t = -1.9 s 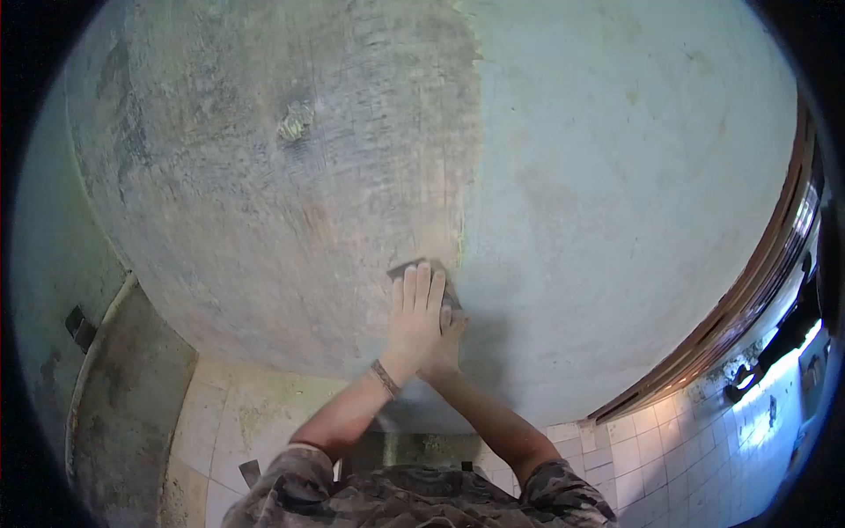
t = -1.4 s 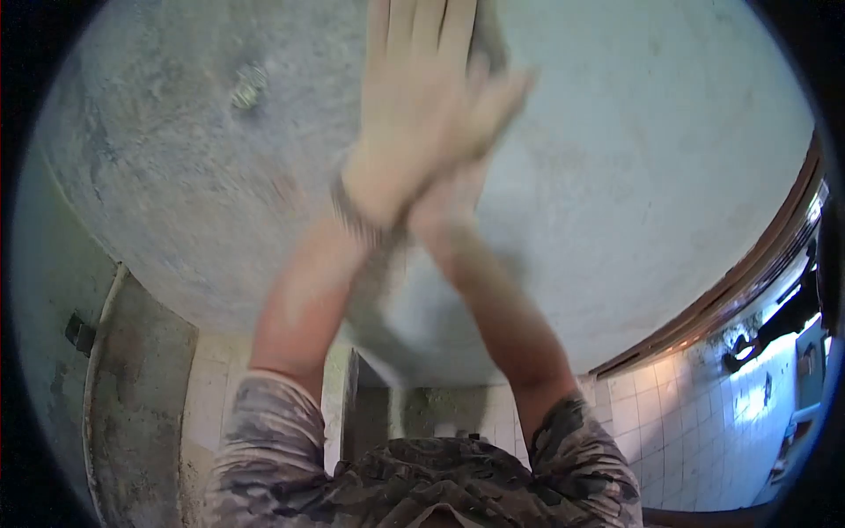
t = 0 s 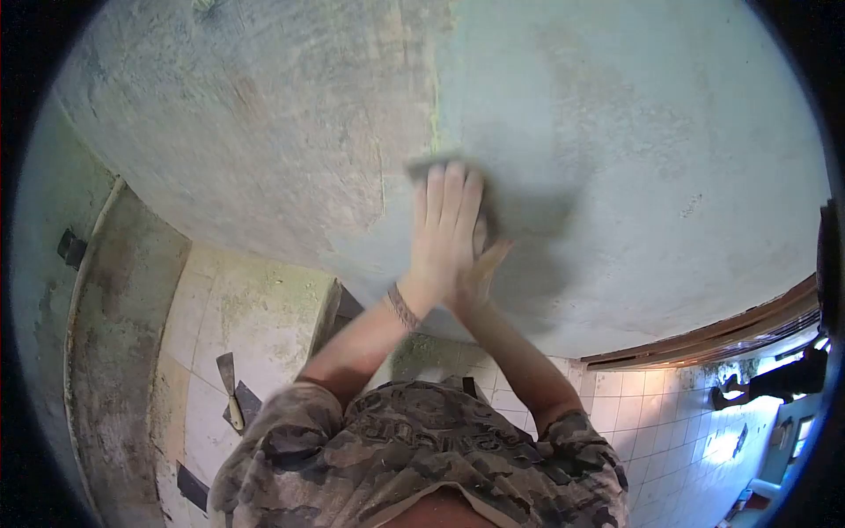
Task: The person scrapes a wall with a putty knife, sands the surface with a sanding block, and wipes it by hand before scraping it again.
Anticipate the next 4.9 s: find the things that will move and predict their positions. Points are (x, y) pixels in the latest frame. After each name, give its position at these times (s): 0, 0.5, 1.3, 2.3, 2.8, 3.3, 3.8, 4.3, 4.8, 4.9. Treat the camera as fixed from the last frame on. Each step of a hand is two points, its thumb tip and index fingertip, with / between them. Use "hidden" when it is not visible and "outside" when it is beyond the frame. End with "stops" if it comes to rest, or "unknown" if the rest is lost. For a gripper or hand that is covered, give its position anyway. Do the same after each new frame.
folded dark sandpaper: (448, 185) (437, 29) (541, 161) (478, 209) (426, 220) (424, 209) (460, 182) (448, 172) (455, 213) (436, 253)
left hand: (512, 235)/(478, 155) (565, 135)/(503, 18) (589, 235)/(589, 152) (539, 237)/(484, 171) (498, 239)/(436, 186) (489, 251)/(439, 189) (515, 242)/(484, 172) (499, 238)/(470, 178) (431, 192)/(417, 180) (404, 213)/(395, 213)
right hand: (430, 248)/(451, 216) (514, 155)/(482, 113) (569, 205)/(534, 163) (569, 191)/(516, 148) (440, 257)/(445, 222) (432, 263)/(442, 220) (445, 238)/(466, 199) (438, 255)/(450, 211) (463, 291)/(459, 269) (476, 288)/(478, 260)

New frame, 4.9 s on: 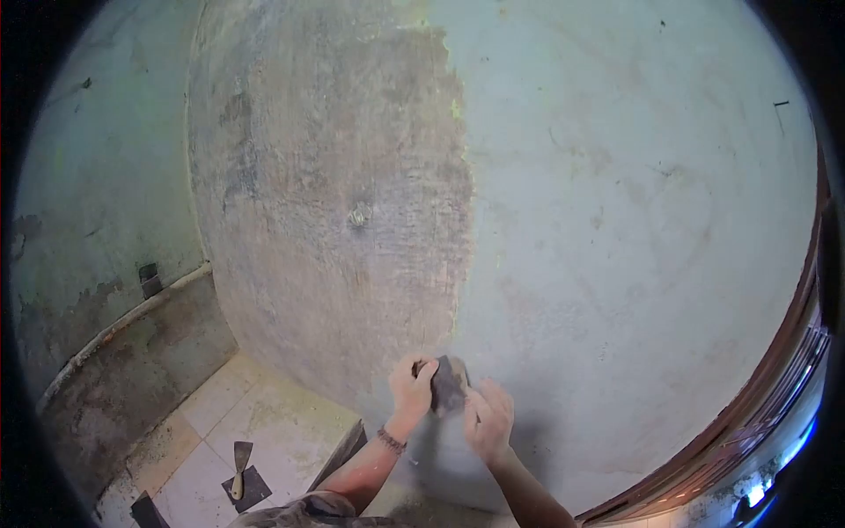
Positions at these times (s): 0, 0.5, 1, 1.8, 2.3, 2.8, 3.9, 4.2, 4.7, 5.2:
folded dark sandpaper: (448, 385) (293, 430) (261, 393) (403, 27) (373, 22) (379, 59) (377, 76) (394, 235) (344, 390) (296, 450)
left hand: (434, 363)/(429, 363) (270, 415)/(265, 411) (254, 392)/(245, 368) (357, 150)/(349, 109) unknown
right hand: (468, 407)/(470, 391) (514, 308)/(562, 294) (254, 415)/(237, 380) (382, 25)/outside (355, 28)/outside (366, 65)/(401, 10) (362, 74)/(400, 21) (381, 228)/(404, 194) (348, 377)/(355, 376) (303, 438)/(311, 444)

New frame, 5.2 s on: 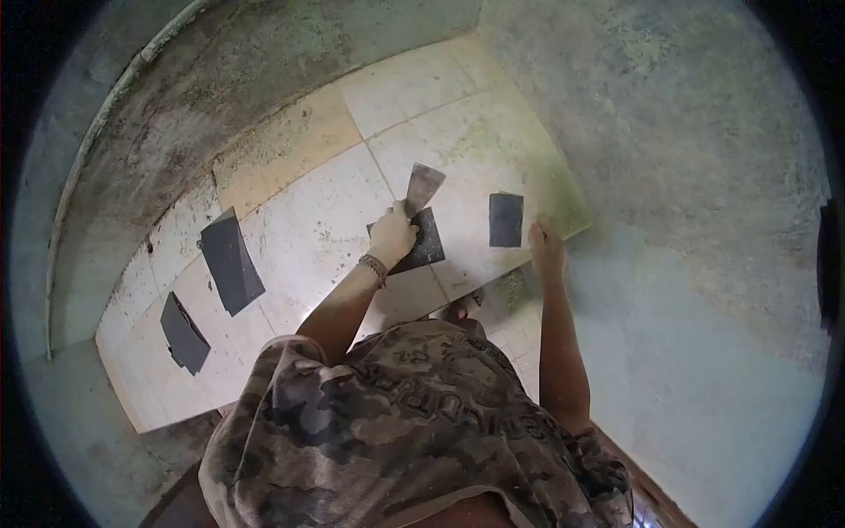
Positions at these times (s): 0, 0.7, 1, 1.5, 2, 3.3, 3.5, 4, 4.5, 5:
putty knife with wooden handle: (411, 209) (568, 286) (610, 361) (640, 328) (617, 315) (586, 267) (586, 245) (576, 175) (592, 172) (571, 169)
left hand: (415, 225)/(401, 209) (571, 289)/(553, 301) (590, 305)/(581, 311) (640, 143)/(616, 121) (594, 154)/(572, 145) (566, 195)/(558, 173) (564, 193)/(557, 172) (565, 190)/(558, 162) stops
right hand: (535, 225)/(533, 232) (556, 315)/(551, 302) (606, 367)/(594, 364) (634, 340)/(631, 332) (616, 326)/(613, 323) (587, 284)/(589, 276) (588, 265)/(593, 254) (584, 180)/(598, 178) (574, 162)/(581, 161) (559, 161)/(561, 151)

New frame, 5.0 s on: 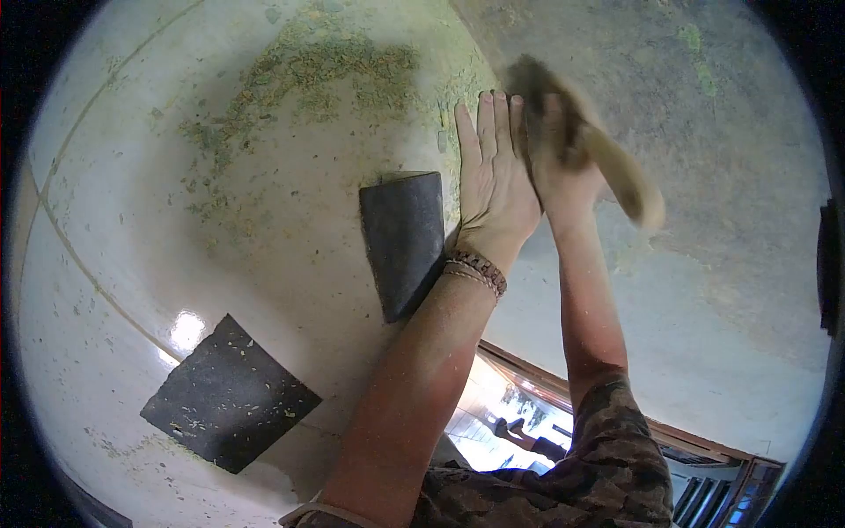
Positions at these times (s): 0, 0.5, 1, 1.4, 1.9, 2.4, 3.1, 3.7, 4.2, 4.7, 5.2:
putty knife with wooden handle: (585, 131) (563, 112) (541, 89) (554, 76) (529, 56) (551, 39) (508, 22) outside (507, 5) (562, 60) (583, 60)
left hand: (541, 159)/(518, 101) (542, 158)/(526, 101) (538, 157)/(523, 101) (533, 154)/(518, 102) (521, 153)/(505, 101) (517, 151)/(502, 102) (514, 163)/(497, 114) (513, 157)/(492, 108) stops
right hand: (544, 102)/(546, 80) (537, 89)/(537, 65) (509, 80)/(508, 49) (515, 60)/(514, 33) (497, 54)/(488, 32) (491, 38)/(483, 12) (470, 25)/outside outside/(474, 2) (475, 16)/outside (520, 47)/(511, 27) (541, 45)/(547, 33)

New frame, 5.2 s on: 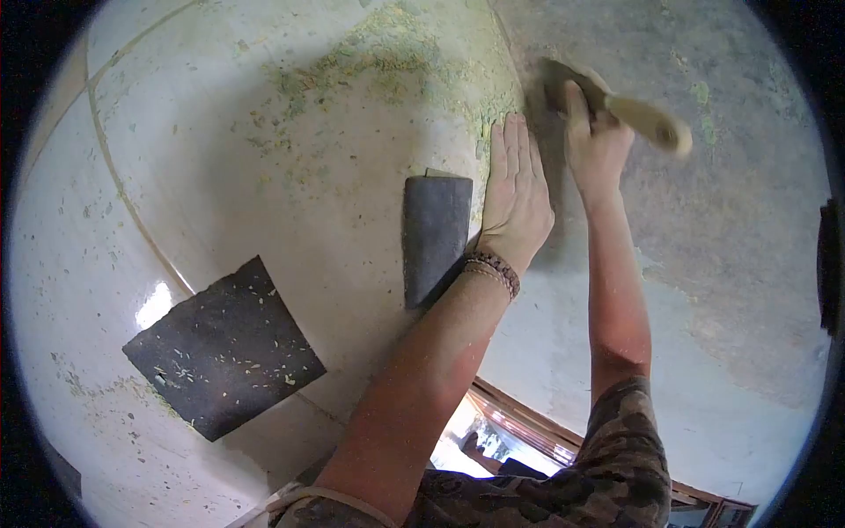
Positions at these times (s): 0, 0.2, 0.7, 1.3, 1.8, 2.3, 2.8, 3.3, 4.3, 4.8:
putty knife with wooden handle: (609, 103) (598, 98) (625, 108) (617, 112) (591, 104) (605, 115) (572, 341) (520, 355) (577, 339) (563, 299)
left hand: (534, 181)/(522, 133) (536, 185)/(523, 138) (534, 186)/(523, 137) (541, 183)/(531, 138) (551, 186)/(541, 136) (557, 186)/(544, 135) (545, 201)/(556, 156) (541, 245)/(551, 216) outside outside
right hand: (578, 85)/(583, 76) (564, 88)/(573, 78) (592, 88)/(598, 68) (576, 86)/(581, 62) (568, 89)/(572, 60) (581, 94)/(580, 79) (561, 324)/(563, 314) (504, 353)/(501, 337) (558, 320)/(562, 300) (537, 281)/(532, 259)

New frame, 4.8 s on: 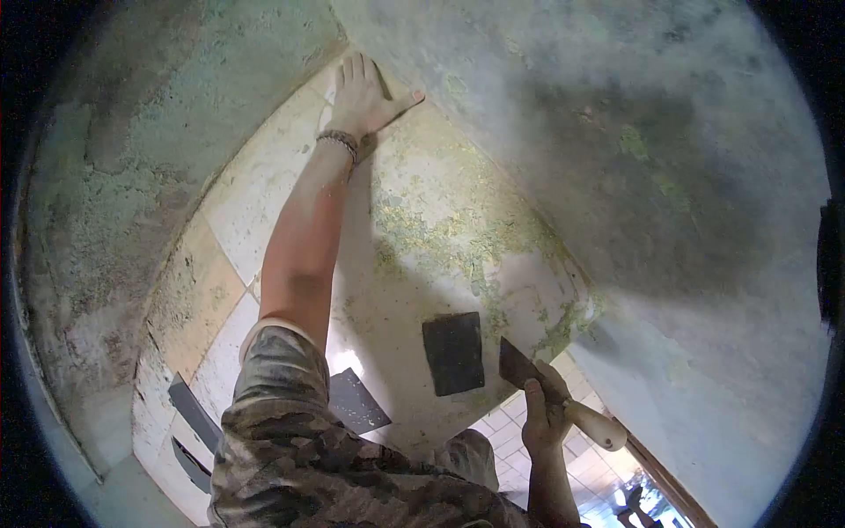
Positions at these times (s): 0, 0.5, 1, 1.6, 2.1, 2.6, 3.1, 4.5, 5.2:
folded dark sandpaper: (454, 352) (454, 352) (454, 352) (454, 352) (454, 352) (454, 352) (343, 357) (329, 475) (329, 475)
putty knife with wooden handle: (560, 400) (592, 432) (608, 461) outside outside outside outside outside outside
left hand: (422, 102)/(365, 58) (551, 281)/(514, 193) (560, 250)/(509, 184) (621, 420)/(623, 365) (427, 226)/(359, 182) (606, 410)/(593, 342) (369, 384)/(351, 336) (598, 417)/(608, 390) (617, 527)/(619, 514)
right hand: (528, 384)/(534, 365) (567, 418)/(576, 396) (586, 445)/(599, 423) outside outside outside outside outside outside

